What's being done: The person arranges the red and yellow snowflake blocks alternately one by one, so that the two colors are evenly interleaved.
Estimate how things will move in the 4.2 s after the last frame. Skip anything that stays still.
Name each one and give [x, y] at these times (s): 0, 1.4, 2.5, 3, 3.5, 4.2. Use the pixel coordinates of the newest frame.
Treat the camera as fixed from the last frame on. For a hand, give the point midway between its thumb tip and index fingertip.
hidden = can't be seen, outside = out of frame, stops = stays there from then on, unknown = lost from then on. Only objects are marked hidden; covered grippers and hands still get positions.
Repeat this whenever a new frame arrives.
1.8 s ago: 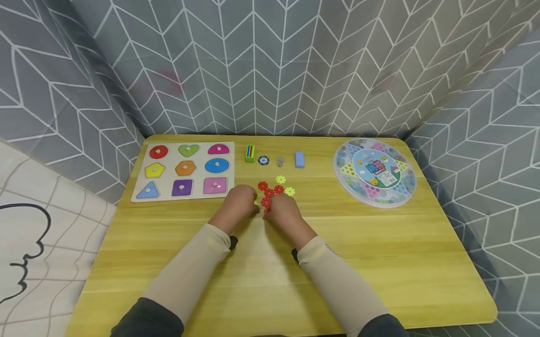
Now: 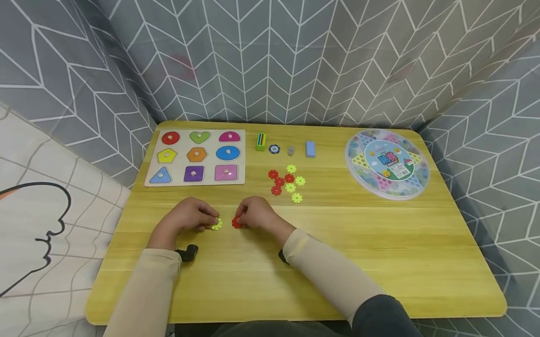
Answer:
yellow snowflake block: [297, 198] hidden [256, 222] [249, 224] stops
red snowflake block: [277, 190] [277, 190] [277, 190] [277, 190] [277, 190] [266, 219]
right hand: [235, 221] [278, 188] [256, 219] [255, 214] [275, 196] [266, 217]

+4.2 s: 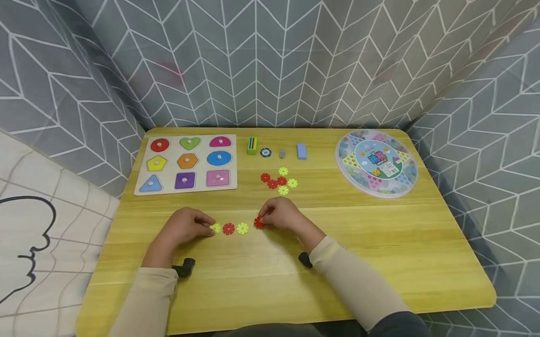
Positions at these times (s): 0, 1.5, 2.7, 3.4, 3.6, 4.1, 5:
yellow snowflake block: [284, 190] [283, 189] [270, 227] stops
red snowflake block: [273, 184] [273, 184] [273, 184] [273, 184] [273, 184] [272, 185] [282, 227]
right hand: [259, 221] [283, 193] [268, 225] [276, 183] [271, 183] [269, 186] [281, 225]

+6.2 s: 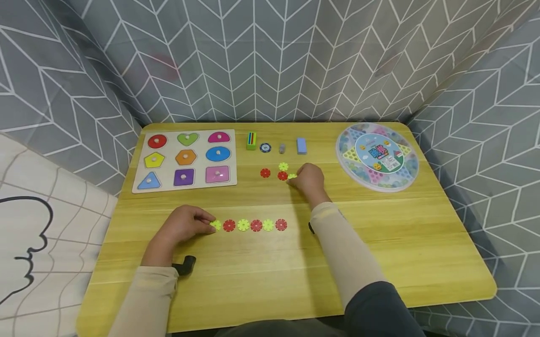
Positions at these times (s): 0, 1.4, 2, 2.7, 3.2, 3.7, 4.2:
yellow snowflake block: [293, 177] [293, 226] stops
red snowflake block: [283, 176] [283, 176] [282, 176] [286, 177] [305, 212] [304, 224] [304, 225]
right hand: [291, 180] [295, 224] [286, 181] [287, 180] [305, 209] [305, 214] [286, 165]

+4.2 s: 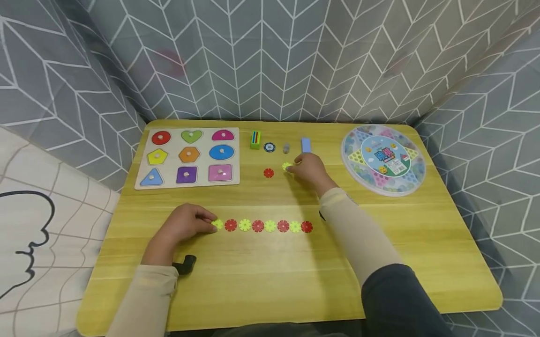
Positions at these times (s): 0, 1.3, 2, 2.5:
yellow snowflake block: [287, 167] [319, 222] [317, 226] hidden
right hand: [290, 166] [319, 219] [293, 183] [266, 174]

